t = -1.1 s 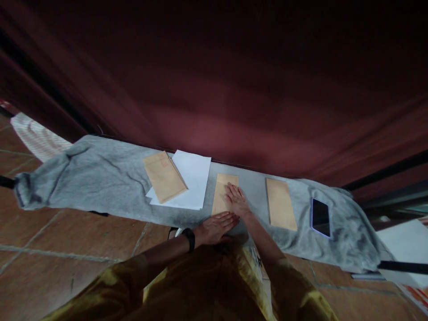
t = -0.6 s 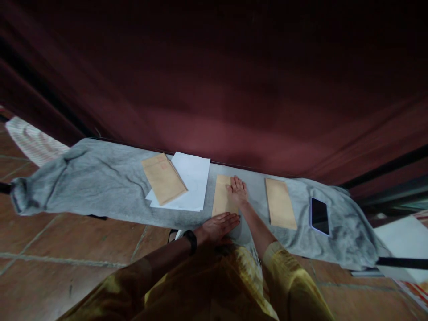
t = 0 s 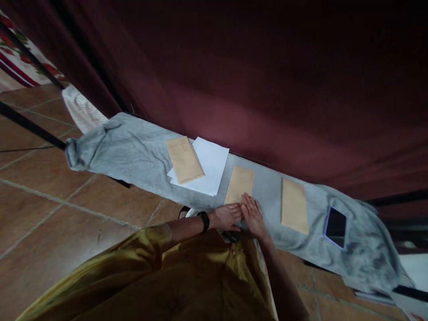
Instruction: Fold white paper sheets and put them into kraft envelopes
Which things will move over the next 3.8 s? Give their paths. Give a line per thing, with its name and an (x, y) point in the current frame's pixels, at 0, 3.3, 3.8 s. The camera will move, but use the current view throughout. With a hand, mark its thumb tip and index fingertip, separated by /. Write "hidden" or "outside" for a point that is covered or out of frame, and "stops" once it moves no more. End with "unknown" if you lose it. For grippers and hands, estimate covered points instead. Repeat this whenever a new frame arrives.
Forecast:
kraft envelope: (239, 188) (295, 204) (293, 203)
left hand: (240, 232)/(245, 216) (236, 212)/(238, 201) (221, 196)/(221, 186)
right hand: (244, 208)/(243, 196) (309, 226)/(306, 223) (307, 226)/(308, 226)

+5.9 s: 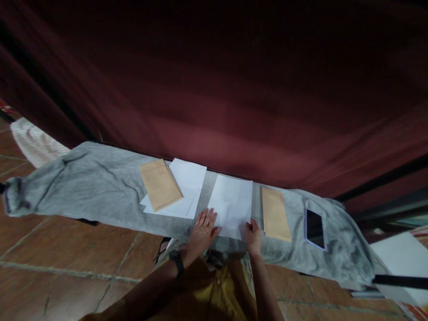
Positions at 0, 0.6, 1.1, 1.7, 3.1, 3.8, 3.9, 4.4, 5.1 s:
left hand: (217, 229)/(216, 215) (221, 227)/(224, 213) (223, 212)/(221, 199) (235, 208)/(233, 196) (222, 188)/(219, 180) (222, 188)/(220, 179) (221, 187)/(220, 179) (230, 231)/(230, 216) (213, 228)/(212, 213)
right hand: (245, 221)/(245, 221) (238, 221)/(239, 213) (234, 211)/(237, 201) (241, 214)/(249, 205) (232, 189)/(235, 183) (237, 212)/(242, 203) (232, 220)/(236, 209) (233, 225)/(237, 213) (248, 238)/(253, 226)

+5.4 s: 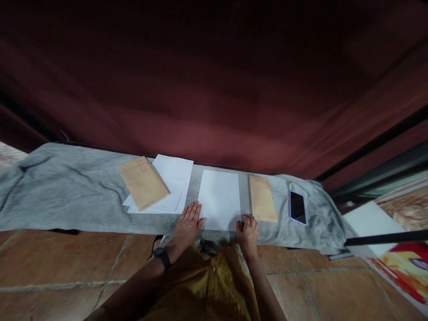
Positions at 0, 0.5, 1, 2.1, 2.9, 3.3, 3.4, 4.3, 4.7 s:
left hand: (202, 219)/(200, 206) (210, 224)/(214, 210) (206, 221)/(202, 207) (216, 188)/(217, 180) (213, 182)/(210, 172) (210, 211)/(210, 199) (207, 222)/(209, 209) (196, 224)/(202, 223) (201, 211)/(204, 212)
right hand: (241, 223)/(242, 217) (223, 225)/(223, 213) (231, 224)/(237, 211) (221, 186)/(221, 180) (226, 204)/(229, 194) (228, 217)/(232, 206) (227, 217)/(233, 206) (243, 225)/(239, 215) (237, 220)/(236, 212)

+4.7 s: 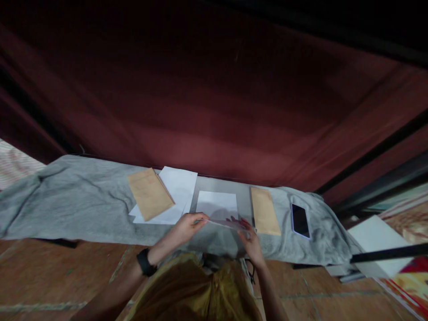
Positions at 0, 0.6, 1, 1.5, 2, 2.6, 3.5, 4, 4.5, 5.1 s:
left hand: (206, 220)/(209, 222) (198, 213)/(197, 198) (198, 216)/(197, 199) (214, 218)/(217, 204) (212, 209)/(211, 198) (211, 211)/(204, 201) (211, 223)/(214, 211) (216, 215)/(216, 205) (206, 214)/(204, 204) (202, 211)/(202, 206)
right hand: (241, 232)/(239, 223) (237, 218)/(235, 220) (237, 222)/(237, 215) (219, 213)/(218, 204) (220, 210)/(222, 201) (233, 214)/(238, 205) (217, 214)/(216, 205) (226, 216)/(228, 205) stops

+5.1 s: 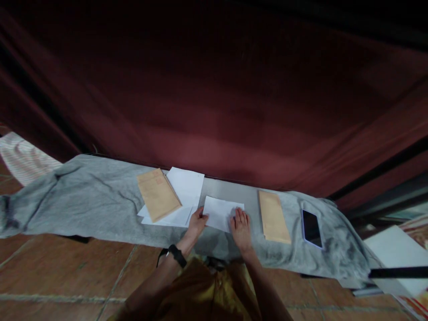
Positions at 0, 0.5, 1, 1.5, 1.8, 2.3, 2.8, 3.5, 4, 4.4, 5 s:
white paper sheet: (223, 215) (237, 201) (226, 216) stops
left hand: (209, 214)/(208, 209) (212, 208)/(209, 203) (209, 217)/(207, 200) (220, 221)/(225, 208) (221, 220)/(223, 208) (217, 212)/(215, 201) (218, 218)/(222, 205) (221, 214)/(218, 202) (226, 220)/(227, 209) (226, 241)/(230, 227) (227, 247)/(228, 233)

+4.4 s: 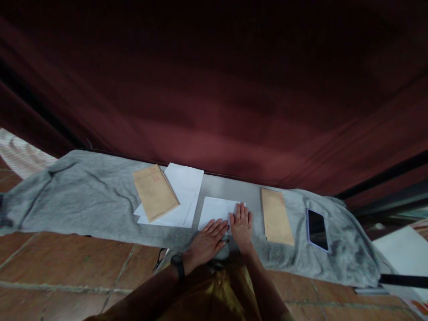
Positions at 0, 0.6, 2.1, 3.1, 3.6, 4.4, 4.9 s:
left hand: (225, 243)/(230, 228) (225, 249)/(228, 234) (221, 212)/(217, 198) (221, 230)/(224, 215) (224, 229)/(225, 215) (227, 231)/(226, 216) (228, 237)/(226, 220)
right hand: (233, 217)/(237, 206) (212, 215)/(208, 207) (234, 221)/(241, 209) (220, 215)/(219, 206) (227, 217)/(228, 206) (245, 222)/(245, 220) (245, 223)/(244, 227)

